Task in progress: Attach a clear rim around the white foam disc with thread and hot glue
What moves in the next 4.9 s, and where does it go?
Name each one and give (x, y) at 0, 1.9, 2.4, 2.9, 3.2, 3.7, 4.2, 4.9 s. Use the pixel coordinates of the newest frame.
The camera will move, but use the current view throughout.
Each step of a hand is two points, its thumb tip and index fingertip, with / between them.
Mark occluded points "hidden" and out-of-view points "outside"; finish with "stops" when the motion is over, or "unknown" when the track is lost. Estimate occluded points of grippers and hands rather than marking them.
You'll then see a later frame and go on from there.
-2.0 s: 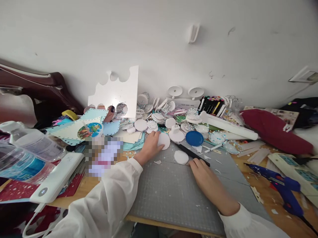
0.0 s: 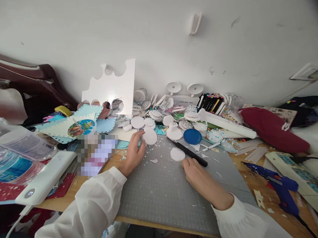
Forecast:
left hand: (145, 140)/(146, 133) (167, 198)/(170, 209) (143, 189)/(146, 201) (171, 205)/(173, 235) (175, 206)/(174, 231) (179, 211)/(177, 231) (178, 206)/(174, 224) (175, 204)/(169, 232)

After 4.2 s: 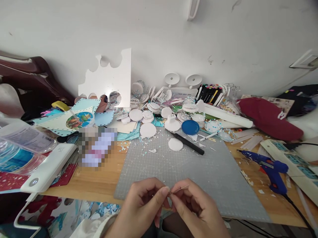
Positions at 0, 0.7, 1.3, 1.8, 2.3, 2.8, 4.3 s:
thin silvery thread: (171, 192) (170, 194) (166, 201) (171, 194) (171, 202) (172, 199) (170, 189)
left hand: (173, 186)/(170, 203) (170, 185)/(165, 209) (170, 188)/(159, 208) (166, 198)/(170, 194) (172, 203)/(172, 217) (170, 193)/(161, 215) (160, 192)/(166, 175)
right hand: (172, 192)/(170, 198) (171, 195)/(168, 200) (173, 204)/(167, 206) (176, 195)/(171, 200) (176, 197)/(171, 207) (177, 199)/(171, 204) (178, 188)/(176, 195)

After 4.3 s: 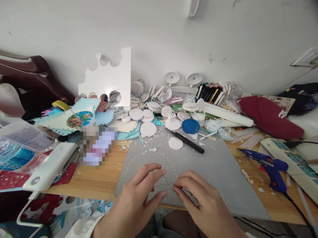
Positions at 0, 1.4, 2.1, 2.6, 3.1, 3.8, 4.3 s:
thin silvery thread: (170, 187) (182, 201) (174, 202) (173, 187) (170, 196) (168, 188) (169, 201)
left hand: (160, 190)/(167, 174) (171, 205)/(181, 197) (171, 192)/(162, 211) (163, 191)/(168, 178) (160, 191)/(163, 202) (156, 182)/(156, 187) (160, 205)/(156, 213)
right hand: (178, 186)/(176, 193) (180, 199)/(177, 188) (187, 199)/(178, 203) (181, 185)/(181, 192) (192, 202)/(176, 200) (175, 199)/(173, 192) (181, 193)/(179, 201)

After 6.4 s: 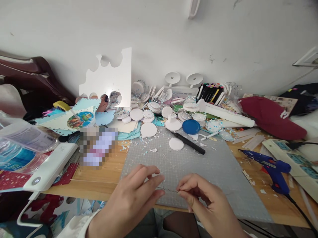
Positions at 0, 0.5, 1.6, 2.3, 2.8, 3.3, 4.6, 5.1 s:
thin silvery thread: (171, 191) (170, 199) (169, 190) (169, 185) (172, 190) (172, 189) (172, 193) (165, 185)
left hand: (159, 188)/(165, 179) (160, 196)/(157, 207) (161, 194)/(155, 205) (163, 193)/(162, 189) (163, 187)/(163, 193) (155, 192)/(165, 184) (157, 188)/(159, 194) (150, 177)/(151, 182)
right hand: (181, 189)/(182, 198) (190, 206)/(176, 208) (182, 179)/(184, 191) (177, 181)/(176, 176) (183, 184)/(182, 196) (184, 185)/(180, 194) (187, 192)/(189, 203) (185, 192)/(178, 198)

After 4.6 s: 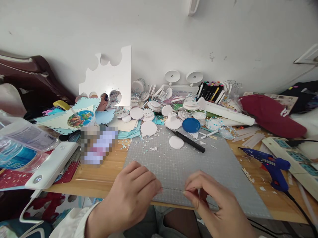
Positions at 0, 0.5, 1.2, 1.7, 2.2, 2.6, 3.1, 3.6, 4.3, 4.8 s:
thin silvery thread: (172, 190) (165, 182) (167, 165) (162, 139) (162, 142) (161, 144) (160, 143) (161, 143) (164, 146) (163, 144)
left hand: (158, 185)/(159, 191) (151, 175)/(151, 180) (155, 160)/(157, 167) (152, 144)/(155, 143) (149, 143)/(154, 143) (148, 143)/(154, 143) (147, 140)/(152, 142) (148, 141)/(153, 142) (154, 144)/(152, 151) (152, 146)/(154, 146)
right hand: (187, 189)/(189, 200) (185, 189)/(178, 195) (182, 164)/(181, 173) (172, 138)/(170, 140) (172, 143)/(167, 139) (171, 146)/(169, 142) (171, 144)/(169, 145) (172, 144)/(171, 145) (178, 147)/(173, 149) (176, 144)/(174, 147)

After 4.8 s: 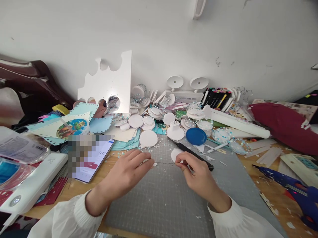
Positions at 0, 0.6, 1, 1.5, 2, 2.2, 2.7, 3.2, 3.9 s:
thin silvery thread: (164, 163) (162, 164) (162, 164) (163, 165) (161, 166) (161, 163) (167, 173) (171, 192) (177, 219)
left hand: (150, 167)/(153, 165) (148, 164)/(152, 162) (147, 167)/(152, 164) (146, 171)/(151, 165) (144, 166)/(150, 162) (146, 163)/(150, 160) (152, 170)/(148, 177) (155, 194)/(154, 193) (151, 205)/(155, 219)
right hand: (179, 162)/(177, 166) (175, 166)/(175, 167) (173, 164)/(176, 165) (174, 163)/(175, 168) (174, 166)/(174, 170) (174, 164)/(175, 168) (189, 171)/(179, 176) (191, 192)/(190, 202) (214, 224)/(202, 235)

